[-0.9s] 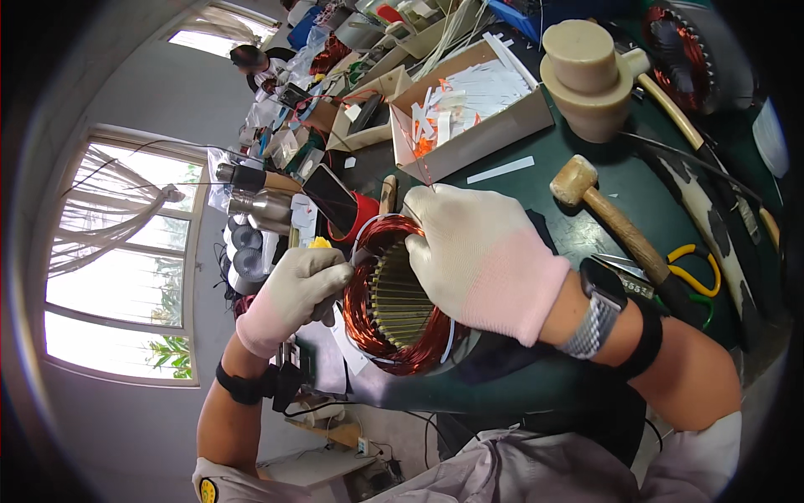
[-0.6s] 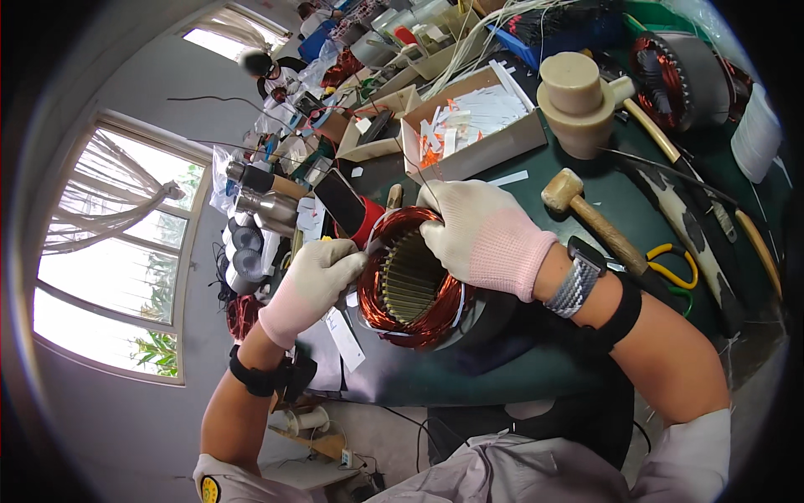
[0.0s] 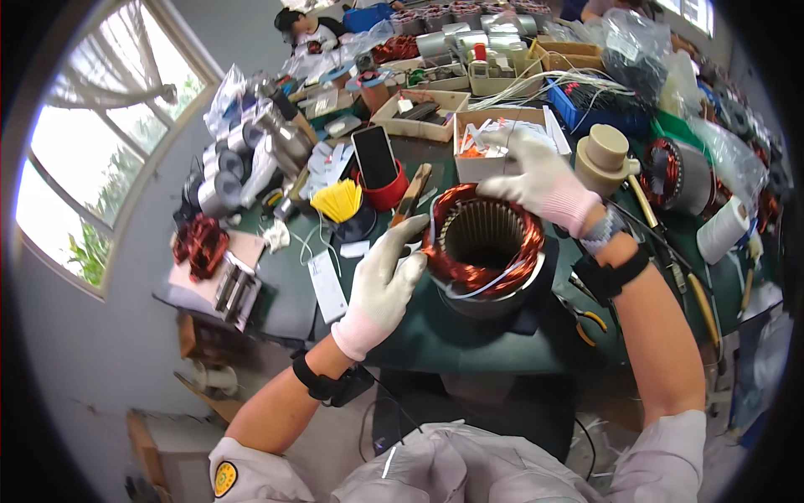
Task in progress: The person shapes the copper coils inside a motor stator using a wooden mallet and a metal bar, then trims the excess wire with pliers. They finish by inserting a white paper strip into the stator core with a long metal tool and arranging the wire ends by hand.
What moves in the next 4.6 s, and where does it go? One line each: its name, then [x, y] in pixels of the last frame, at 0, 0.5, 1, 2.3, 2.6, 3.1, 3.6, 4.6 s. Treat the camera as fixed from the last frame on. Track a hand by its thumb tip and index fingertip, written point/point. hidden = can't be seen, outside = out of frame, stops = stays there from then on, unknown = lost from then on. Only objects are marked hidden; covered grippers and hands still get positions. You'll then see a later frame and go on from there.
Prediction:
motor stator with copper coils: [485, 249] [499, 254] [505, 260] [508, 255] [505, 252] [506, 252] [515, 251] [516, 251]
long black metal tool: [647, 239] [647, 239] [647, 239] [647, 239] [669, 259] [727, 296] [704, 340] [661, 216]
left hand: [422, 259]/[421, 225] [468, 277]/[494, 258] [491, 271]/[498, 260] [473, 284]/[503, 265] [471, 284]/[497, 265] [487, 277]/[505, 260] [497, 277]/[514, 261] [498, 273]/[514, 259]
right hand: [487, 177]/[486, 140] [519, 291]/[515, 266] [532, 274]/[533, 266] [681, 302]/[682, 301] [677, 316]/[684, 311] [770, 296]/[777, 263] [651, 340]/[657, 326] [561, 277]/[571, 244]

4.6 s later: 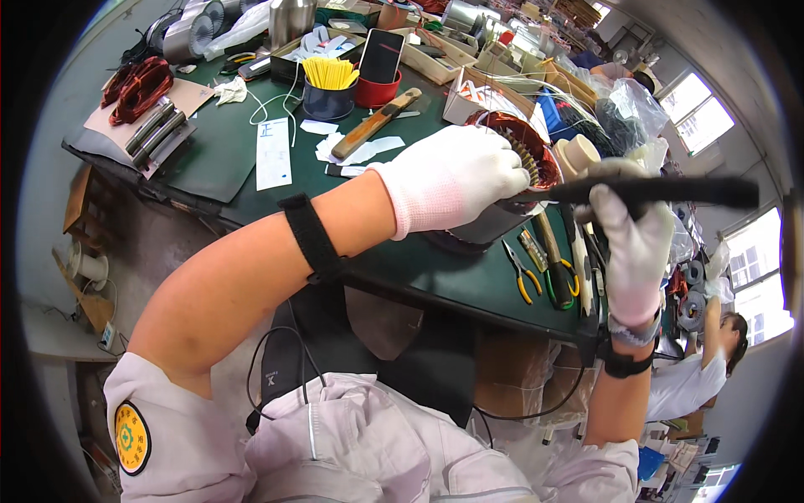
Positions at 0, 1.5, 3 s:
long black metal tool: [647, 191] [588, 241] [627, 257]
white insulation paper piece: [319, 127] [319, 127] [445, 177]
left hand: [493, 186]/[509, 180] [284, 131]/[294, 112] [418, 172]/[415, 170]
right hand: [596, 183]/[591, 172] [595, 273]/[608, 259] [483, 253]/[495, 226]

